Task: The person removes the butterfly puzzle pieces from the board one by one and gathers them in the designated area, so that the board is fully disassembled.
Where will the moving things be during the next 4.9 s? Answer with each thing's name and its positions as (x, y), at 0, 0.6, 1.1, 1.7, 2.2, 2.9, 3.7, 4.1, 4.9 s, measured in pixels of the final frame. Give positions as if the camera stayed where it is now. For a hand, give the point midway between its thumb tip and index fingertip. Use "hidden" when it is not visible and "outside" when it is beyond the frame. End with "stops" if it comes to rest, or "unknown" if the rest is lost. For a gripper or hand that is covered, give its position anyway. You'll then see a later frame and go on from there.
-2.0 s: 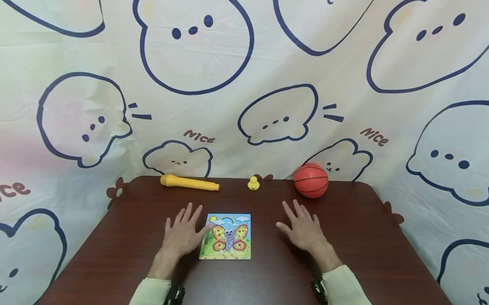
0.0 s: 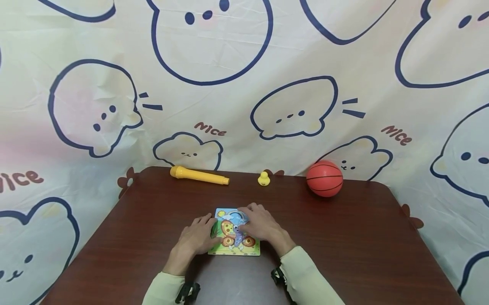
puzzle piece with yellow sun: (223, 216) (223, 216) (223, 216) (222, 215) (223, 214) (223, 214) (224, 213) (230, 211) (252, 210)
right hand: (233, 218) (225, 220) (219, 220) (219, 220) (219, 219) (219, 218) (220, 215) (226, 213) (248, 213)

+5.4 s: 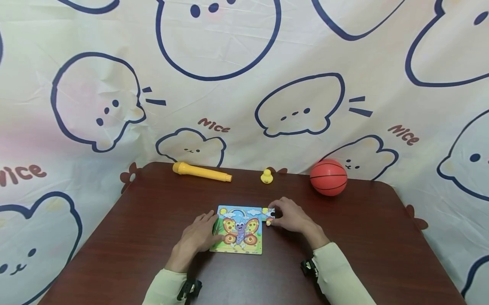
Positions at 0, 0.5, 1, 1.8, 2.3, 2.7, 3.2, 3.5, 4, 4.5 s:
right hand: (264, 216) (268, 217) (257, 213) (240, 216) (233, 217) (233, 218) stops

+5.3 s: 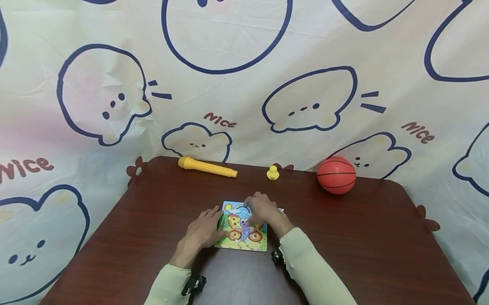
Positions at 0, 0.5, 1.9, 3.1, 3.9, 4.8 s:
puzzle piece with rainbow: (244, 210) (243, 210) (242, 210) (243, 209) (246, 207) (271, 208)
right hand: (239, 217) (237, 215) (236, 215) (235, 214) (241, 207) (267, 206)

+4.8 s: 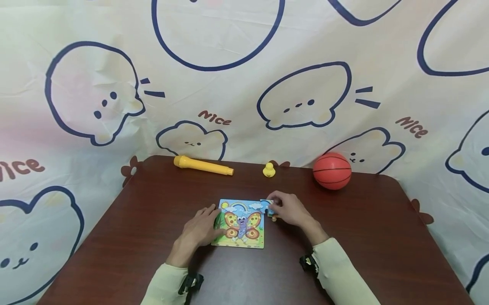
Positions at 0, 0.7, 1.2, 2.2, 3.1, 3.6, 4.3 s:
puzzle piece with rainbow: (267, 206) (287, 211) (291, 211) hidden (296, 211) stops
right hand: (263, 204) (285, 208) (290, 209) (272, 207) (250, 211) stops

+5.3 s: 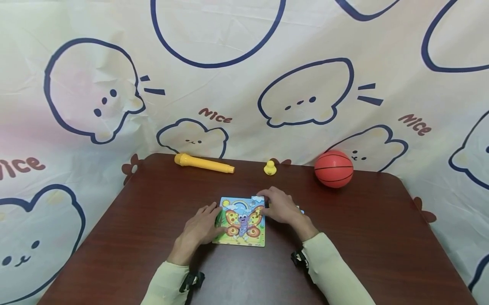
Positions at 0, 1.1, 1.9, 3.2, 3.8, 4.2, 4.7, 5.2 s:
puzzle piece with cloud and wing tip: (258, 203) (290, 209) (313, 214) hidden (314, 214) stops
right hand: (253, 204) (286, 211) (309, 215) (277, 208) (248, 214) (238, 219) (230, 220) (226, 220)

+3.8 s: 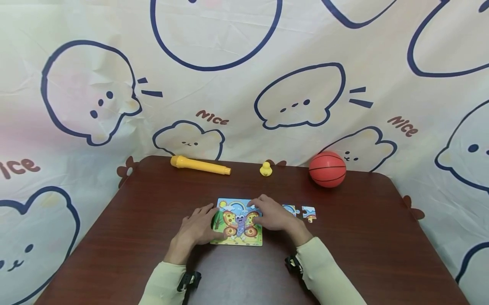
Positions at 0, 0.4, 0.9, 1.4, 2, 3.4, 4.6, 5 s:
puzzle piece with greenery and wing: (222, 219) (222, 219) (222, 219) (222, 219) (223, 219) (243, 212) (270, 222) (272, 225)
right hand: (245, 214) (236, 219) (228, 221) (224, 221) (224, 219) (242, 208) (270, 218) (272, 221)

